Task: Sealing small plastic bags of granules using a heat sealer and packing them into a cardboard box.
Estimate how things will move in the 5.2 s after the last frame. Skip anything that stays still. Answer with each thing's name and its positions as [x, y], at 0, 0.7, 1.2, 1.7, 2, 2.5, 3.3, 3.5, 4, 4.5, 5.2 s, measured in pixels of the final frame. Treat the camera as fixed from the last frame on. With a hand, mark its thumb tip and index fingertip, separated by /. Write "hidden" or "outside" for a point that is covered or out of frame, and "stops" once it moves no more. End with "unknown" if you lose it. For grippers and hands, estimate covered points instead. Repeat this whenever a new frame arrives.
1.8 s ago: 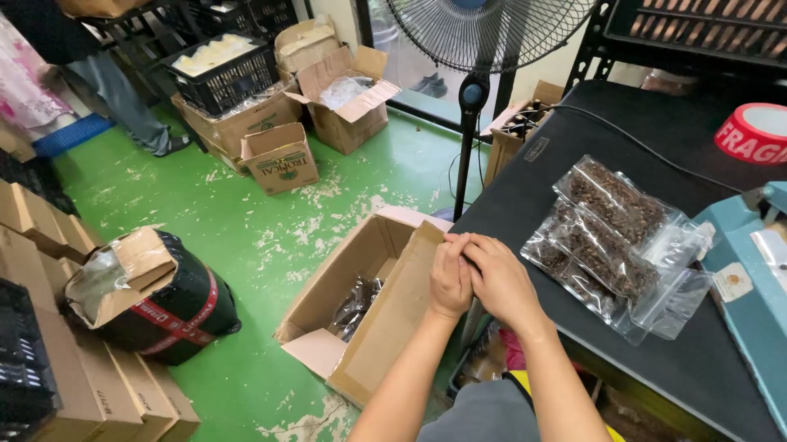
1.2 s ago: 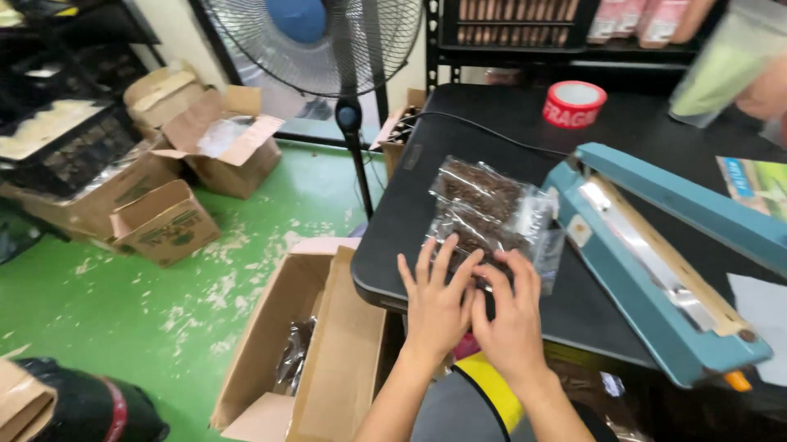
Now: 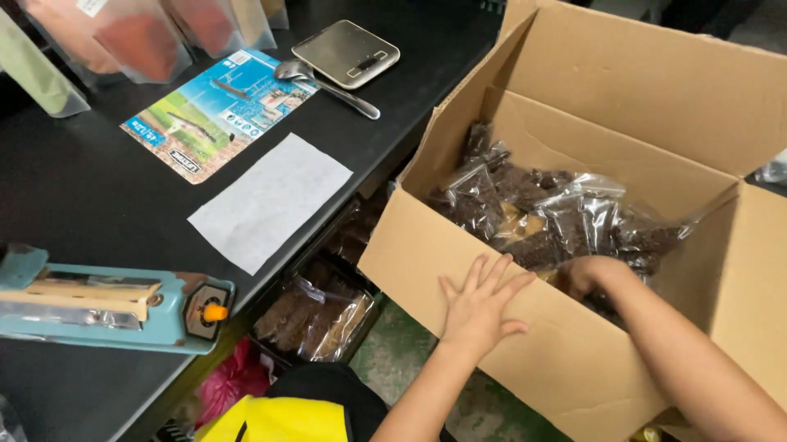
teal heat sealer: [105, 304] [105, 304] [105, 304] [105, 304] [105, 304] [105, 304] [105, 304] [105, 304] [105, 304] [105, 304] [61, 305]
clear bag of brown granules: hidden [362, 417] outside outside outside stops
clear bag of brown granules: hidden hidden hidden hidden hidden hidden [513, 237] [389, 380] outside [27, 394] [54, 380]
left hand: [525, 328]/[533, 276] [361, 424]/[370, 367] outside outside outside/[15, 440] [500, 335]/[502, 292] [407, 342]/[431, 304] [385, 409]/[374, 337] outside outside outside
right hand: [571, 311]/[557, 297] [432, 359]/[436, 367] outside outside [384, 265]/[379, 269] [485, 247]/[487, 249] [572, 270]/[565, 289] outside outside outside outside

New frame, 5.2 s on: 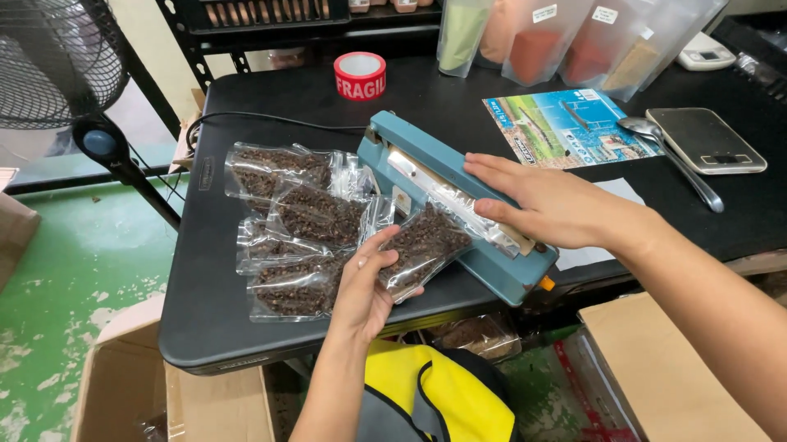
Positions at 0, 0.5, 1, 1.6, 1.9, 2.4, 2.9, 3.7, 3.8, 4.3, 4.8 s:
clear bag of brown granules: [301, 289] [301, 289] [301, 289] [301, 289] [301, 289] [301, 289] [314, 289] [439, 239] [436, 241] [434, 245] [432, 245]
clear bag of brown granules: [424, 246] [425, 245] [424, 244] [426, 242] [426, 247] [435, 306] outside stops
left hand: [396, 252]/[398, 226] [397, 254]/[399, 228] [395, 254]/[397, 228] [396, 254]/[398, 227] [395, 254]/[395, 227] [400, 313]/[392, 285] [311, 316]/[264, 260] [443, 257]/[415, 249] [440, 261]/[412, 251] [430, 264]/[403, 256] [432, 264]/[403, 256]
right hand: [470, 200]/[465, 169] [467, 209]/[467, 173] [464, 216]/[468, 174] [469, 216]/[467, 176] [487, 206]/[502, 207] [498, 191]/[506, 212] [503, 186]/[530, 208] [507, 187]/[536, 215] [507, 188]/[533, 220] [506, 196]/[529, 228] [505, 194]/[527, 226]

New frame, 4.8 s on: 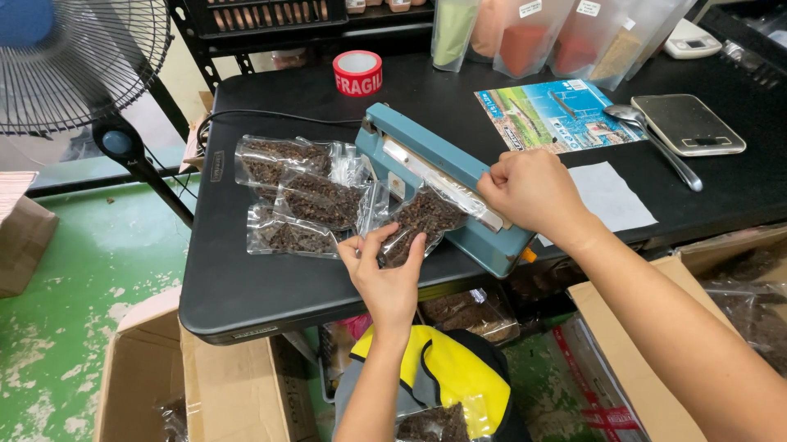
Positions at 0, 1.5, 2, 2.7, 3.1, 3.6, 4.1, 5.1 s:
clear bag of brown granules: [422, 222] [423, 225] [416, 420] [416, 420] [416, 420] [416, 420] [416, 420] hidden
clear bag of brown granules: [322, 199] [322, 199] [321, 199] [423, 210] [427, 219] [425, 220] [424, 222] [405, 245]
left hand: [421, 238]/[395, 231] [426, 248]/[395, 231] [324, 209]/[256, 184] [393, 204]/[392, 203] [402, 219]/[398, 218] [400, 220]/[396, 220] [398, 224]/[394, 221] [485, 230]/[491, 176]
right hand: [487, 174]/[507, 202] [496, 181]/[509, 200] [499, 169]/[502, 189] [492, 152]/[503, 177] [493, 174]/[505, 201] [491, 178]/[504, 204] stops

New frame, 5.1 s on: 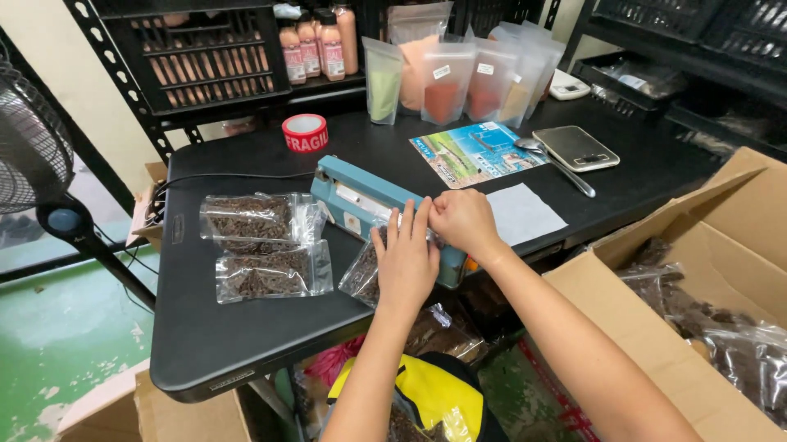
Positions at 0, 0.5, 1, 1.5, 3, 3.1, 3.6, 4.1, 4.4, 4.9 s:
clear bag of brown granules: [366, 273] [390, 255] hidden hidden hidden hidden hidden hidden hidden hidden
clear bag of brown granules: [271, 273] [271, 273] [271, 273] [271, 273] [297, 279] [329, 260] [360, 251] [357, 250] [356, 250] [350, 242]
left hand: [430, 247]/[427, 202] [396, 282]/[388, 238] unknown
right hand: [430, 208]/[446, 225] [435, 200]/[440, 195] unknown

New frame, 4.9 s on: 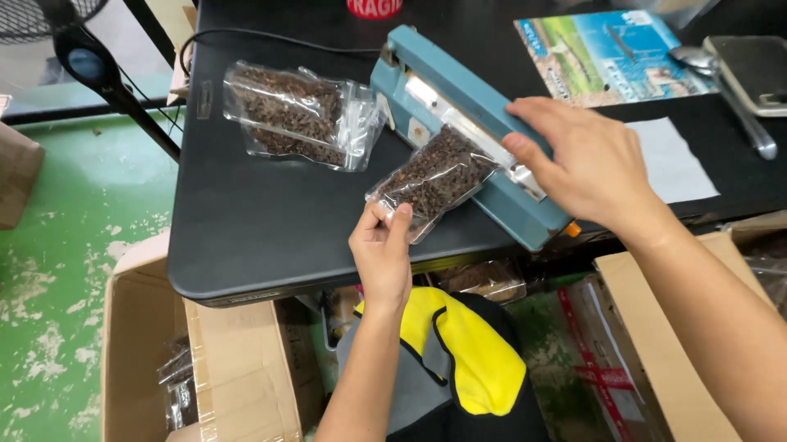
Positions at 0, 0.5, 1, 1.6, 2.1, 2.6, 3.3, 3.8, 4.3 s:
teal heat sealer: [473, 133] [477, 132] [479, 136] [496, 145] [490, 146] [480, 145] stops
clear bag of brown granules: [435, 178] [436, 170] [452, 183] [354, 205] stops
clear bag of brown granules: [293, 102] [293, 102] [293, 102] [307, 111] [433, 185] [436, 183] stops
left hand: [404, 208]/[388, 239] [405, 208]/[388, 239] [409, 208]/[393, 240] [272, 101]/[249, 105] [396, 203]/[383, 227] [403, 210]/[394, 231] [404, 210]/[394, 232] [403, 213]/[393, 232] [414, 220]/[397, 231]
right hand: [512, 133]/[509, 109] [518, 134]/[515, 115] [528, 129]/[565, 159] [559, 24]/[589, 116] [538, 55]/[585, 127] [526, 121]/[549, 165] [524, 130]/[540, 165] [532, 133]/[558, 181] [553, 123]/[573, 181]

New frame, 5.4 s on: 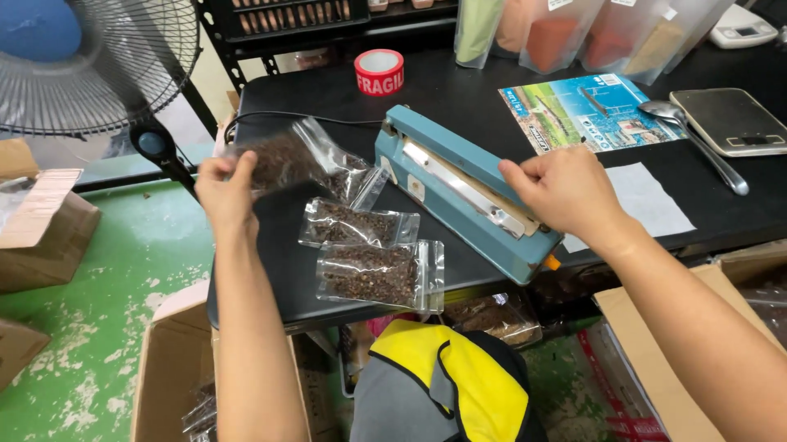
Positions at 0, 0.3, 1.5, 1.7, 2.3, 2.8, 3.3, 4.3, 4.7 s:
teal heat sealer: [470, 190] [470, 189] [463, 191] [463, 193] [464, 192] [464, 190] [467, 191] [396, 194] [396, 194]
clear bag of brown granules: [357, 226] [357, 226] [357, 226] [357, 226] [357, 226] [357, 226] [320, 235] hidden hidden
clear bag of brown granules: [375, 274] [375, 274] [375, 274] [375, 274] [375, 274] [375, 274] [393, 300] hidden hidden
clear bag of brown granules: [283, 160] [420, 224] [433, 223] [432, 224] [435, 225] [433, 225] [434, 224] [138, 334] hidden
left hand: [261, 155]/[236, 167] [380, 207]/[382, 202] [421, 234]/[397, 228] [421, 233]/[398, 229] [440, 243]/[399, 219] [431, 281]/[405, 200] [431, 273]/[392, 225] [138, 385]/[101, 368] [203, 378]/[169, 366]
right hand: [505, 162]/[538, 202] [505, 138]/[534, 176] [508, 181]/[521, 209] [509, 182]/[520, 208] [514, 181]/[536, 216] [515, 178]/[539, 216] [516, 171]/[540, 204] [169, 359]/[107, 336] [203, 321]/[160, 287]

